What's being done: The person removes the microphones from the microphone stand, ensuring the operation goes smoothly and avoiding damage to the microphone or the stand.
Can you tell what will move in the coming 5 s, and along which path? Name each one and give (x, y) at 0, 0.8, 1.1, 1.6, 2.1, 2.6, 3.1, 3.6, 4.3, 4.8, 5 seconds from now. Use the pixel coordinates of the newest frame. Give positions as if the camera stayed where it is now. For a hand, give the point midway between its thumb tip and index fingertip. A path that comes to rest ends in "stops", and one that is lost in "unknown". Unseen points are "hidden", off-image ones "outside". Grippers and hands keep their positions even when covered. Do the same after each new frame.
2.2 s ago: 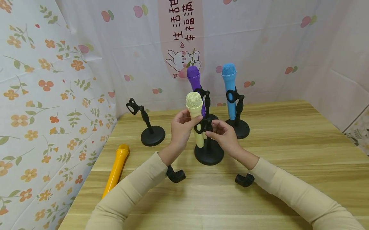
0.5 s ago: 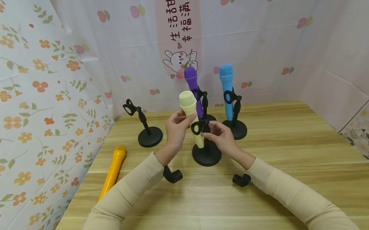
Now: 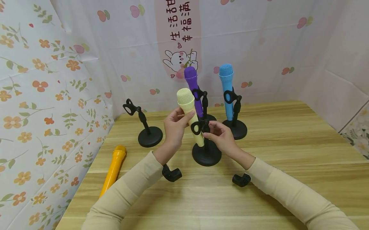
cream toy microphone: (193, 118) (191, 114) (190, 114) (188, 113) (186, 112) (184, 112) (182, 114) (181, 117) (179, 122) (178, 125) (177, 126)

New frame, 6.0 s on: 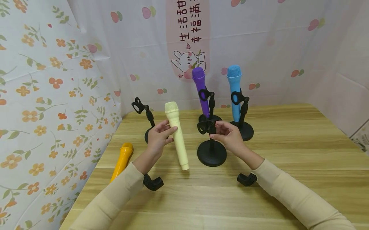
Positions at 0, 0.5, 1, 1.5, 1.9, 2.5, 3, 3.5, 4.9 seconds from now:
cream toy microphone: (178, 135) (174, 141) (170, 146) (166, 151) (162, 156) (155, 163) (147, 168) (145, 173) (144, 177)
black microphone stand: (212, 142) (209, 137) (204, 132) (199, 127) (194, 124) (187, 120) (183, 118) (180, 116) (178, 117)
left hand: (176, 124) (173, 128) (170, 133) (166, 137) (162, 141) (157, 148) (151, 152) (150, 157) (148, 162)
right hand: (214, 131) (211, 126) (207, 119) (200, 114) (195, 111) (188, 106) (183, 104) (181, 103) (178, 105)

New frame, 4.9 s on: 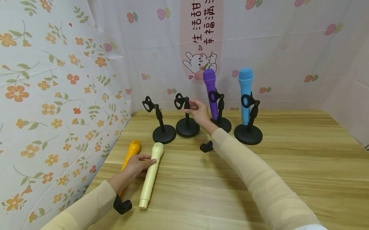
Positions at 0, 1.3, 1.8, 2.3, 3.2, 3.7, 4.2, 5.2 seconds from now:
left hand: (155, 160) (154, 160) (154, 160) (153, 160) (152, 157) (151, 150) (159, 141) (182, 127)
right hand: (188, 105) (187, 106) (187, 106) (187, 107) (188, 106) (191, 107) (196, 109) (212, 113)

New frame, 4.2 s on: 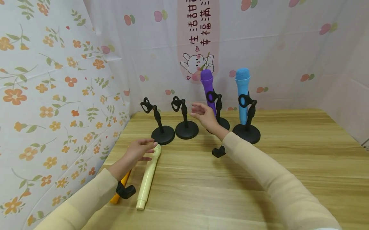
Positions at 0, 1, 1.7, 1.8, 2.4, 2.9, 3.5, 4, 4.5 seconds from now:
left hand: (157, 142) (180, 127) (192, 113) (193, 111) (200, 100) (204, 92) (206, 86) (208, 85) (210, 84)
right hand: (193, 109) (210, 113) (221, 112) (221, 111) (222, 108) (223, 105) stops

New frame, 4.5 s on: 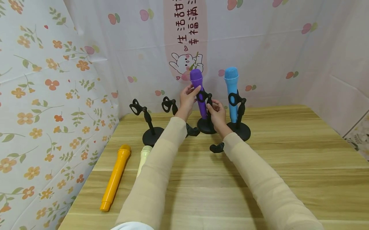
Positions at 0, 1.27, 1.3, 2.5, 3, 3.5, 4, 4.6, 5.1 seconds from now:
purple toy microphone: (201, 93) (200, 93) (200, 93) (199, 98) (201, 102) (205, 106) (207, 111) (209, 116) (209, 120)
black microphone stand: (209, 114) (209, 115) (209, 115) (209, 121) (211, 126) (215, 131) (217, 136) (219, 141) (219, 144)
left hand: (199, 84) (199, 84) (199, 84) (199, 88) (201, 91) (204, 96) (207, 100) (210, 106) (210, 109)
right hand: (212, 102) (211, 102) (211, 102) (211, 108) (213, 111) (217, 116) (220, 121) (223, 127) (223, 131)

